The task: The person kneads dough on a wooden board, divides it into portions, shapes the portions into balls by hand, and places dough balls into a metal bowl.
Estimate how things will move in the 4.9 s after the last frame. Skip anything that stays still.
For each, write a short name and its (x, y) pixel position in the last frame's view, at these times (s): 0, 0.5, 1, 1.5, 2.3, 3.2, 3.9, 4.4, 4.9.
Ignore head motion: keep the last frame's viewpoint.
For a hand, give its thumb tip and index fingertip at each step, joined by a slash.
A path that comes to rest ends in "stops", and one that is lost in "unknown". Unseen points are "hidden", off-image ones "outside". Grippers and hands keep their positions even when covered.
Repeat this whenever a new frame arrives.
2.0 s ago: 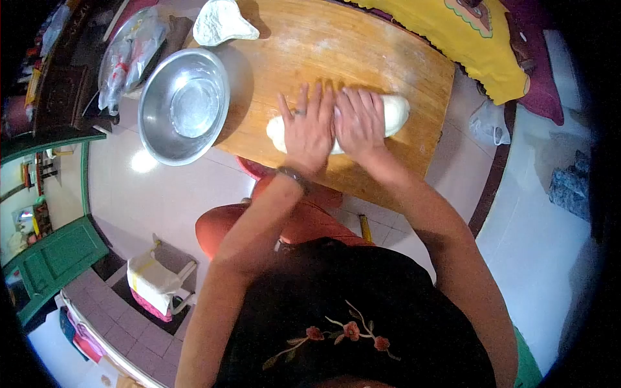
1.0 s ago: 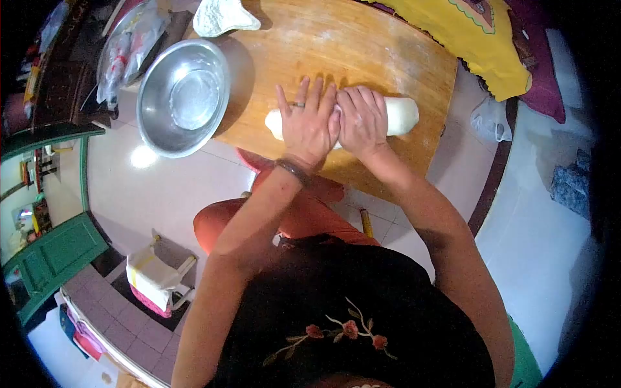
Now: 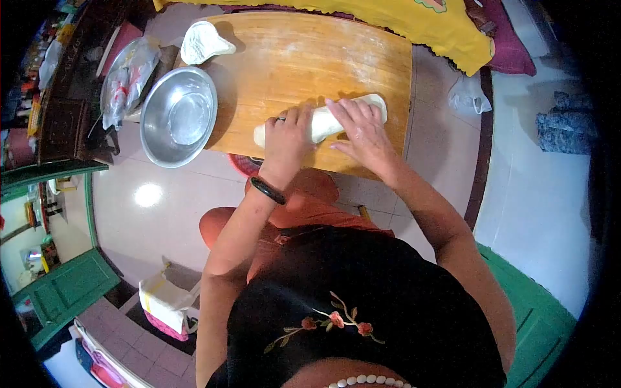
white dough: (320, 121) (312, 124) (296, 90) (293, 92) (292, 97) (292, 103) (300, 111) (299, 121) (291, 101)
left hand: (313, 146)/(309, 106) (310, 140)/(303, 114) (288, 129)/(270, 89) (317, 104)/(307, 70) (305, 118)/(292, 76) (310, 120)/(308, 84) (312, 124)/(317, 93) (314, 113)/(319, 101) (319, 121)/(317, 84)
right hand: (338, 144)/(332, 101) (344, 125)/(329, 90) (349, 102)/(350, 76) (336, 84)/(322, 90) (293, 121)/(303, 64) (298, 120)/(295, 57) (300, 106)/(290, 65) (298, 116)/(287, 89) (291, 103)/(287, 75)

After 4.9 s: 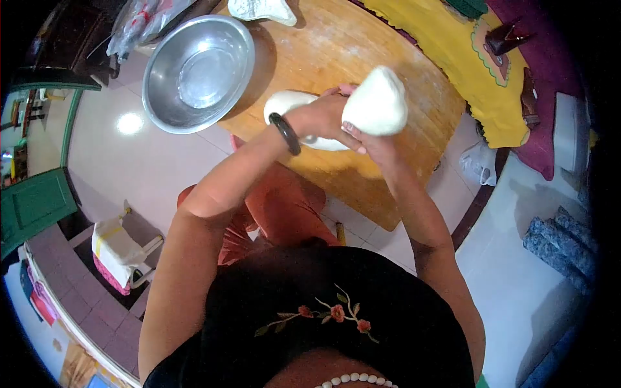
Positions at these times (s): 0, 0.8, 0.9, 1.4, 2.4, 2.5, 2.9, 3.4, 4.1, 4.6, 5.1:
white dough: (340, 118) (336, 140) (334, 147) (331, 123) (307, 128) (306, 125) (312, 124) (318, 131) (326, 120) (331, 137) (342, 144)
white dough portion: hidden hidden hidden hidden (434, 46) (440, 41) (374, 74) stops
left hand: (360, 156)/(373, 112) (334, 175)/(354, 161) (337, 175)/(364, 147) (354, 150)/(367, 121) (354, 150)/(358, 123) (367, 141)/(355, 110) (356, 141)/(335, 92) (328, 153)/(312, 81) (335, 152)/(346, 113) (345, 163)/(349, 125) (347, 171)/(359, 133)
right hand: (341, 123)/(349, 87) (330, 153)/(332, 88) (329, 155)/(330, 97) (336, 122)/(341, 103) (417, 66)/(416, 60) (421, 60)/(427, 54) (373, 99)/(405, 64) (383, 144)/(363, 144) (383, 101)/(373, 79) (333, 141)/(332, 109) (354, 173)/(341, 110)

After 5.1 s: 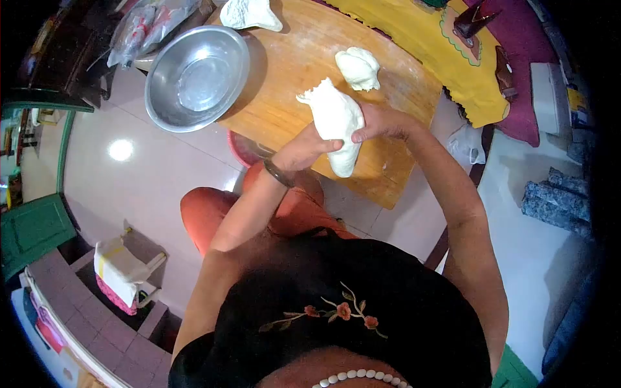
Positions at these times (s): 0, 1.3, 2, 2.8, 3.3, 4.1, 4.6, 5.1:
white dough: (336, 122) (334, 122) (332, 138) (340, 99) (303, 68) (328, 97) (313, 105) (335, 124)
white dough portion: hidden hidden hidden hidden (407, 111) (365, 106) stops
left hand: (343, 143)/(349, 113) (353, 131)/(355, 108) (363, 141)/(362, 120) (330, 85)/(339, 68) (317, 56)/(299, 49) (319, 52)/(327, 61) (327, 124)/(327, 96) (330, 154)/(348, 111)
right hand: (350, 143)/(331, 96) (352, 118)/(344, 75) (365, 108)/(355, 92) (364, 94)/(335, 107) (448, 96)/(403, 76) (321, 117)/(320, 86) (322, 121)/(327, 85) (342, 156)/(323, 113)

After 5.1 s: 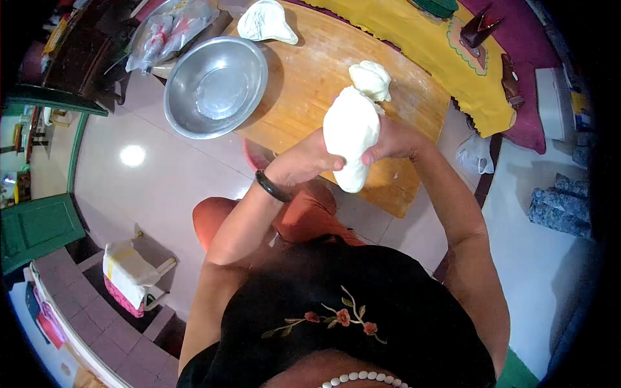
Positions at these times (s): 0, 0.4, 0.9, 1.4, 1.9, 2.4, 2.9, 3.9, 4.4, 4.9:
white dough: (350, 134) (355, 158) (344, 120) (327, 152) (290, 77) (300, 67) (304, 85) stops
white dough portion: (371, 80) (371, 80) (371, 80) (371, 80) (371, 80) (371, 80) (371, 80) (403, 80) (391, 170) (380, 163)
white dough portion: hidden hidden hidden hidden (355, 122) (347, 89) (324, 83) (333, 84) stops
left hand: (347, 161)/(362, 122) (361, 196)/(365, 133) (364, 138)/(368, 112) (353, 140)/(353, 131) (321, 94)/(326, 85) (318, 64)/(296, 58) (310, 83)/(285, 69) (312, 135)/(288, 110) (392, 167)/(391, 147) (378, 164)/(373, 142)
right hand: (357, 164)/(338, 124) (345, 182)/(325, 139) (341, 121)/(332, 110) (337, 117)/(312, 100) (335, 110)/(329, 124) (365, 66)/(338, 59) (328, 66)/(336, 60) (411, 68)/(405, 65) (399, 143)/(386, 143) (404, 173)/(386, 130)

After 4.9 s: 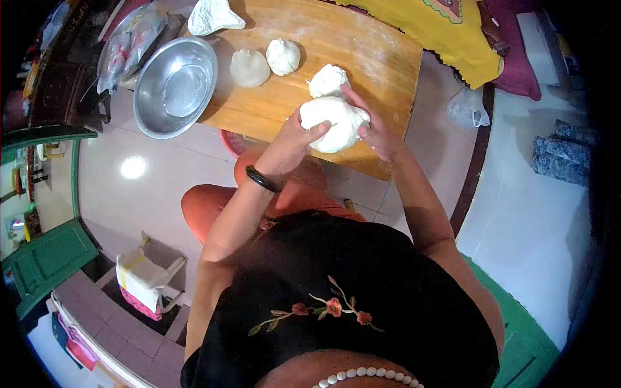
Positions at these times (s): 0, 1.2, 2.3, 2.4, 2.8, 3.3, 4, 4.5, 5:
white dough portion: (333, 123) (381, 106) (351, 121) (362, 113) (334, 126) (385, 72) (359, 44) stops
white dough portion: (329, 81) (329, 81) (329, 81) (329, 81) (329, 81) (329, 81) (328, 83) (319, 108) (310, 90)
left hand: (328, 123)/(328, 104) (337, 139)/(324, 98) (343, 153)/(338, 107) (326, 141)/(318, 92) (307, 116)/(314, 82) (311, 95)/(293, 72) (323, 75)/(316, 79) (322, 114)/(307, 83) (313, 103)/(304, 94)
right hand: (358, 129)/(341, 89) (389, 84)/(388, 73) (352, 136)/(356, 98) (360, 132)/(364, 90) (334, 144)/(330, 110) (383, 69)/(394, 55) (362, 64)/(359, 61) (322, 93)/(326, 89) (310, 65)/(320, 74)

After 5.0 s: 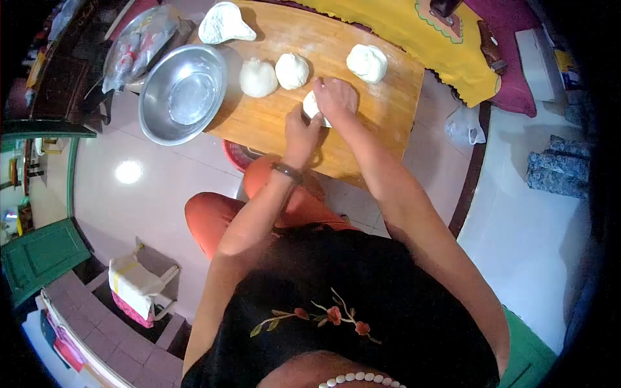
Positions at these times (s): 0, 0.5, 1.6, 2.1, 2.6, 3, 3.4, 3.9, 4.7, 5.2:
white dough portion: (317, 107) (332, 112) (341, 113) (334, 107) (340, 108) (345, 109) (331, 137) (344, 135) (354, 124) (331, 103)
left hand: (319, 120)/(311, 110) (328, 108)/(324, 90) (332, 112)/(324, 107) (329, 115)/(322, 109) (327, 117)/(328, 105) (343, 121)/(335, 106) (327, 119)/(323, 106) (336, 138)/(340, 127) (343, 132)/(345, 117) (333, 118)/(329, 108)
right hand: (318, 82)/(327, 91) (330, 94)/(337, 96) (359, 81)/(344, 87) (330, 80)/(338, 85) (335, 101)/(341, 102) (348, 81)/(344, 91) (324, 107)/(327, 103) (347, 110)/(352, 116) (357, 89)/(355, 99) (332, 79)/(338, 82)

